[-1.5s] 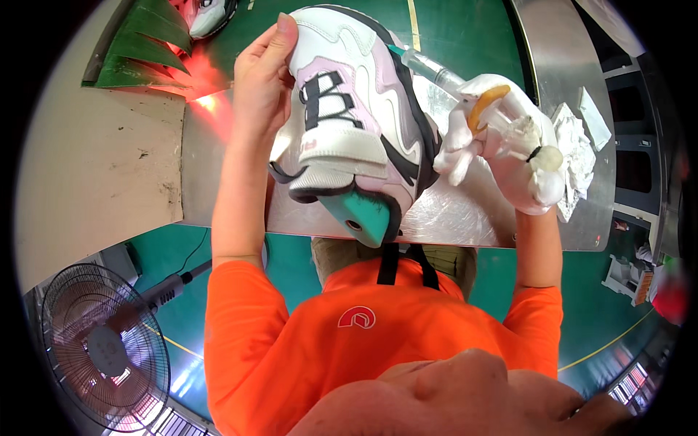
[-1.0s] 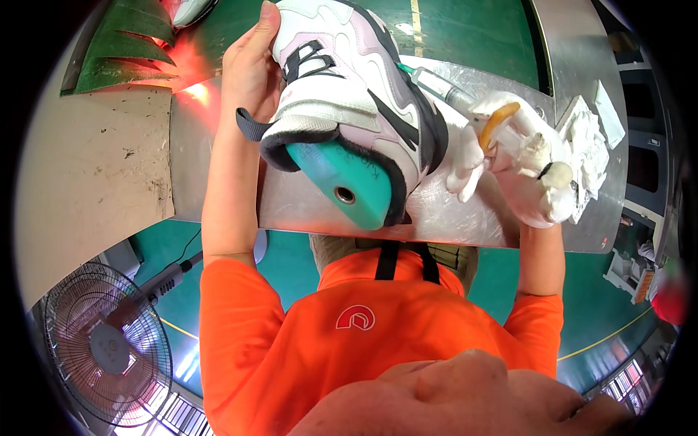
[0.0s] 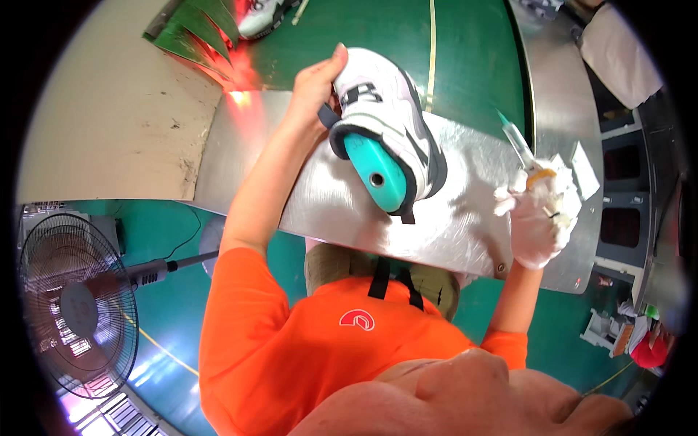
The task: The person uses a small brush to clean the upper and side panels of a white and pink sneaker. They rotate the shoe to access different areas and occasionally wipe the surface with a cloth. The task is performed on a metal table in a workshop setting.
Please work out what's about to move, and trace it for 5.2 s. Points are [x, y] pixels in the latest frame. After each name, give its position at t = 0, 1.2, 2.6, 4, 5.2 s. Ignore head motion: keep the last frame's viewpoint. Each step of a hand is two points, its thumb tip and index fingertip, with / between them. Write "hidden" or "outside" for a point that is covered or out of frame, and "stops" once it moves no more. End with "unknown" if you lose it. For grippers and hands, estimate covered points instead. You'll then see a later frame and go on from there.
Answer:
white and pink sneaker: [384, 129] [289, 18] stops
white and pink sneaker: hidden [473, 5] [403, 207] [402, 204] [410, 216]
clear syringe applicator with teal tip: [529, 161] [537, 247] [539, 256] [505, 254] [512, 270]
left hand: [343, 45]/[359, 61] outside [366, 238]/[376, 242] [365, 234]/[380, 240] [377, 253]/[396, 254]
right hand: [558, 231]/[536, 161] [497, 257]/[532, 240] [507, 292]/[535, 253] [539, 328]/[505, 252] [539, 340]/[508, 271]

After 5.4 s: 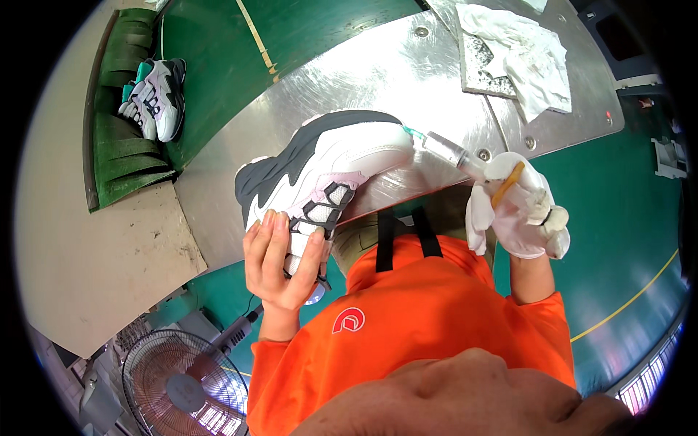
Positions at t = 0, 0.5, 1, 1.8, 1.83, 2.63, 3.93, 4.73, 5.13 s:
white and pink sneaker: [320, 182] [314, 183] [315, 185] [302, 116] [303, 114] [318, 182] [316, 151] [305, 111] [297, 130]
clear syringe applicator with teal tip: [478, 168] [479, 180] [468, 187] [427, 148] [428, 148] [464, 132] [456, 166] [419, 144] [429, 135]
left hand: [315, 233]/[316, 232] [319, 233]/[326, 232] [318, 231]/[324, 227] [274, 162]/[262, 113] [275, 160]/[263, 112] [311, 232]/[338, 221] [301, 217]/[303, 184] [292, 73]/[315, 54] [368, 85]/[369, 78]
right hand: [566, 254]/[474, 169] [563, 261]/[474, 172] [529, 299]/[465, 184] [442, 248]/[421, 161] [443, 249]/[421, 162] [458, 184]/[463, 98] [478, 279]/[450, 177] [433, 242]/[412, 158] [461, 227]/[427, 141]

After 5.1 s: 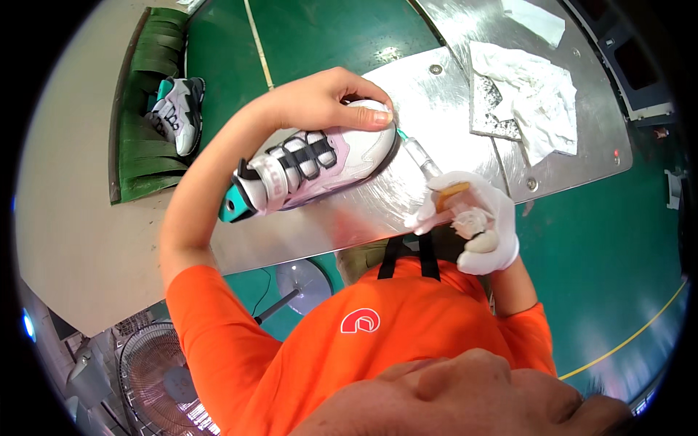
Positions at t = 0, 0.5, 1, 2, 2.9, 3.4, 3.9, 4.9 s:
white and pink sneaker: [316, 158] [270, 198] [265, 186] [317, 167] [315, 152] [208, 82] [198, 93] [188, 93]
clear syringe applicator with teal tip: [434, 177] [283, 159] [236, 149] [363, 129] [410, 127] [546, 130] [543, 159] [203, 82]
left hand: [383, 122]/[385, 113] [219, 130]/[248, 79] [193, 143]/[218, 94] [215, 135]/[246, 114] [223, 127]/[256, 111] [170, 127]/[177, 127] [223, 123]/[221, 117] [235, 124]/[221, 105]
right hand: [454, 262]/[432, 182] [435, 330]/[317, 132] [386, 346]/[277, 145] [419, 162]/[385, 118] [515, 165]/[424, 107] [519, 158]/[541, 116] [527, 187]/[544, 139] [207, 124]/[199, 80]

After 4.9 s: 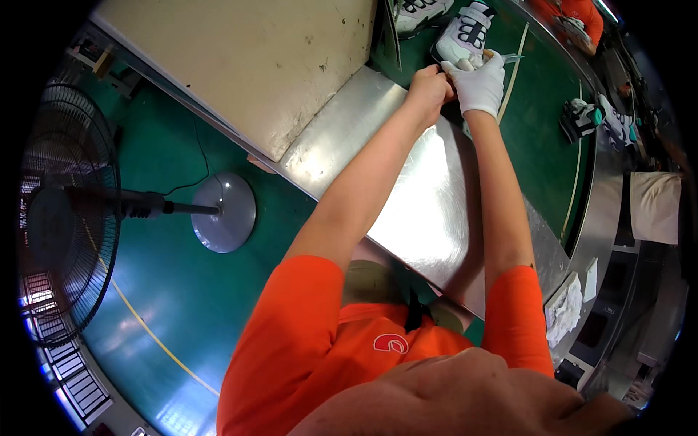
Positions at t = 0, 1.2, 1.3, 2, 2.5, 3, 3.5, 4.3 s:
white and pink sneaker: [466, 36] [425, 32] stops
white and pink sneaker: [580, 118] [580, 118] [580, 118] [580, 118] [580, 118] [580, 118] [580, 118] [600, 234]
clear syringe applicator with teal tip: [493, 61] [541, 325] [531, 321] [543, 304] [545, 324] [548, 322] [542, 323] [553, 299]
left hand: [449, 95]/[455, 71] [529, 250]/[527, 249] [547, 266]/[538, 272] [558, 253]/[551, 263] [537, 274]/[538, 265] [588, 138]/[590, 111] [570, 89]/[565, 67] [559, 201]/[594, 205]
right hand: [441, 63]/[487, 52] [500, 358]/[539, 325] [490, 354]/[527, 319] [538, 322]/[538, 308] [523, 336]/[545, 316] [518, 335]/[544, 319] [515, 324]/[541, 318] [530, 300]/[554, 293]

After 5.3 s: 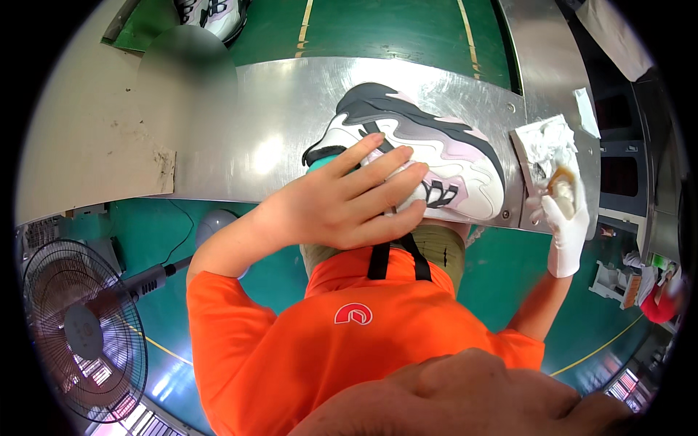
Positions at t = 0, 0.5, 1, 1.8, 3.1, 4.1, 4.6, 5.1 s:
white and pink sneaker: [412, 153] [399, 133] [383, 131] [407, 144] [427, 160] [426, 171] [423, 166] [446, 154]
clear syringe applicator with teal tip: [558, 174] [486, 145] [478, 140] [501, 152] [524, 193] [525, 227] [529, 233] [501, 223]
left hand: [390, 196]/[410, 201] [407, 198]/[417, 196] [412, 203]/[421, 194] [406, 193]/[423, 189] [394, 200]/[412, 186] [398, 222]/[411, 208] [394, 218]/[413, 204] [401, 186]/[429, 143]
right hand: [544, 201]/[554, 169] [575, 216]/[519, 153] [573, 194]/[535, 170] [596, 206]/[582, 213] [578, 248]/[560, 221] [559, 289]/[522, 221] [549, 295]/[518, 228] [477, 302]/[501, 236]

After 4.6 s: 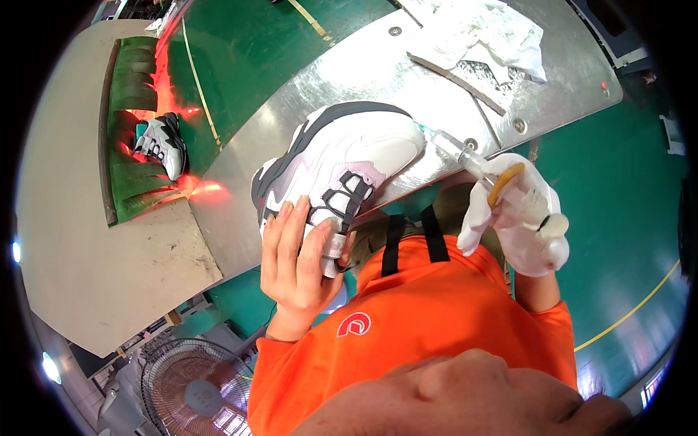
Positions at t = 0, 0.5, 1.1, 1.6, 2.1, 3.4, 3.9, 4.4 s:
white and pink sneaker: [333, 172] [335, 150] [324, 125] [306, 143] [231, 182] [365, 224] [235, 173] [261, 136]
clear syringe applicator with teal tip: [480, 168] [455, 170] [436, 174] [438, 161] [255, 139] hidden [479, 61] [489, 43]
left hand: [338, 232]/[319, 223] [310, 210]/[287, 169] [263, 172]/[279, 99] [385, 106]/[389, 91] [168, 139]/[191, 78] [420, 120]/outside [189, 116]/[190, 75] [230, 77]/[219, 50]
right hand: [549, 248]/[475, 165] [475, 278]/[453, 191] [440, 261]/[427, 199] [459, 261]/[438, 176] [434, 303]/[260, 159] unknown

